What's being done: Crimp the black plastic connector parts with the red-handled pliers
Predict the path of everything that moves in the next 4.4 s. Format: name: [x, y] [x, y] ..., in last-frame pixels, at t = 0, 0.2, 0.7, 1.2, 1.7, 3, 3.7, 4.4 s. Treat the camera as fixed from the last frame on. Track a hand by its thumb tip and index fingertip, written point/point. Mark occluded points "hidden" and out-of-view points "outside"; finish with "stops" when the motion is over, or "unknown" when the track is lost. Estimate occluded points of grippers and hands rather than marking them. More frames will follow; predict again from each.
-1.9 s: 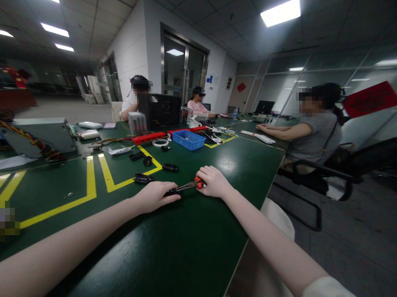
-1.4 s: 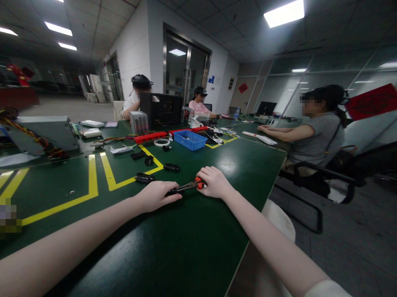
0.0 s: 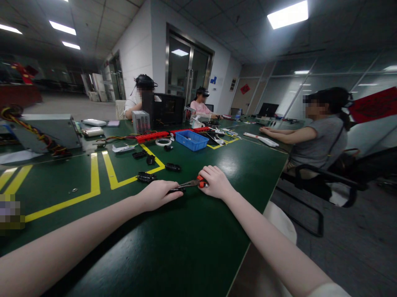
left hand: [182, 193]/[177, 196] [182, 193]/[177, 195] [182, 194]/[177, 195] [182, 195]/[180, 193] [182, 194]/[178, 195] [181, 197]/[182, 187] [182, 193]/[179, 195] [182, 199]/[184, 189]

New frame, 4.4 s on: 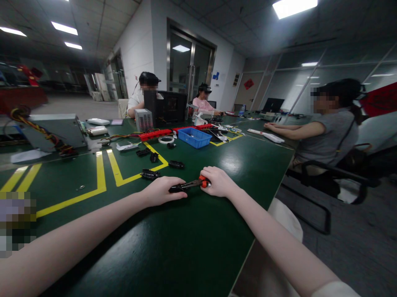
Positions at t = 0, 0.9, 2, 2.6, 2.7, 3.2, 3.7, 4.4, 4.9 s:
left hand: [186, 195]/[188, 186] [186, 194]/[190, 186] [185, 191]/[189, 182] [185, 190]/[189, 183] [185, 190]/[189, 182] [184, 189]/[188, 179] stops

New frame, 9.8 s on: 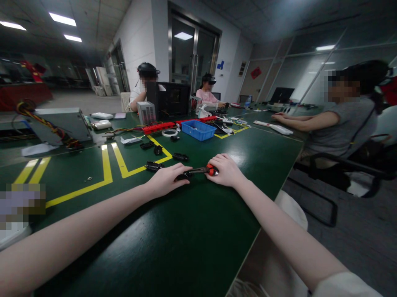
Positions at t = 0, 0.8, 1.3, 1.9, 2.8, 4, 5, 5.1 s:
right hand: [207, 173]/[210, 170] [202, 176]/[208, 169] [203, 174]/[209, 170] [203, 174]/[209, 170] [203, 173]/[210, 171] [202, 174]/[209, 171] [202, 171]/[201, 167] [202, 171]/[201, 167]

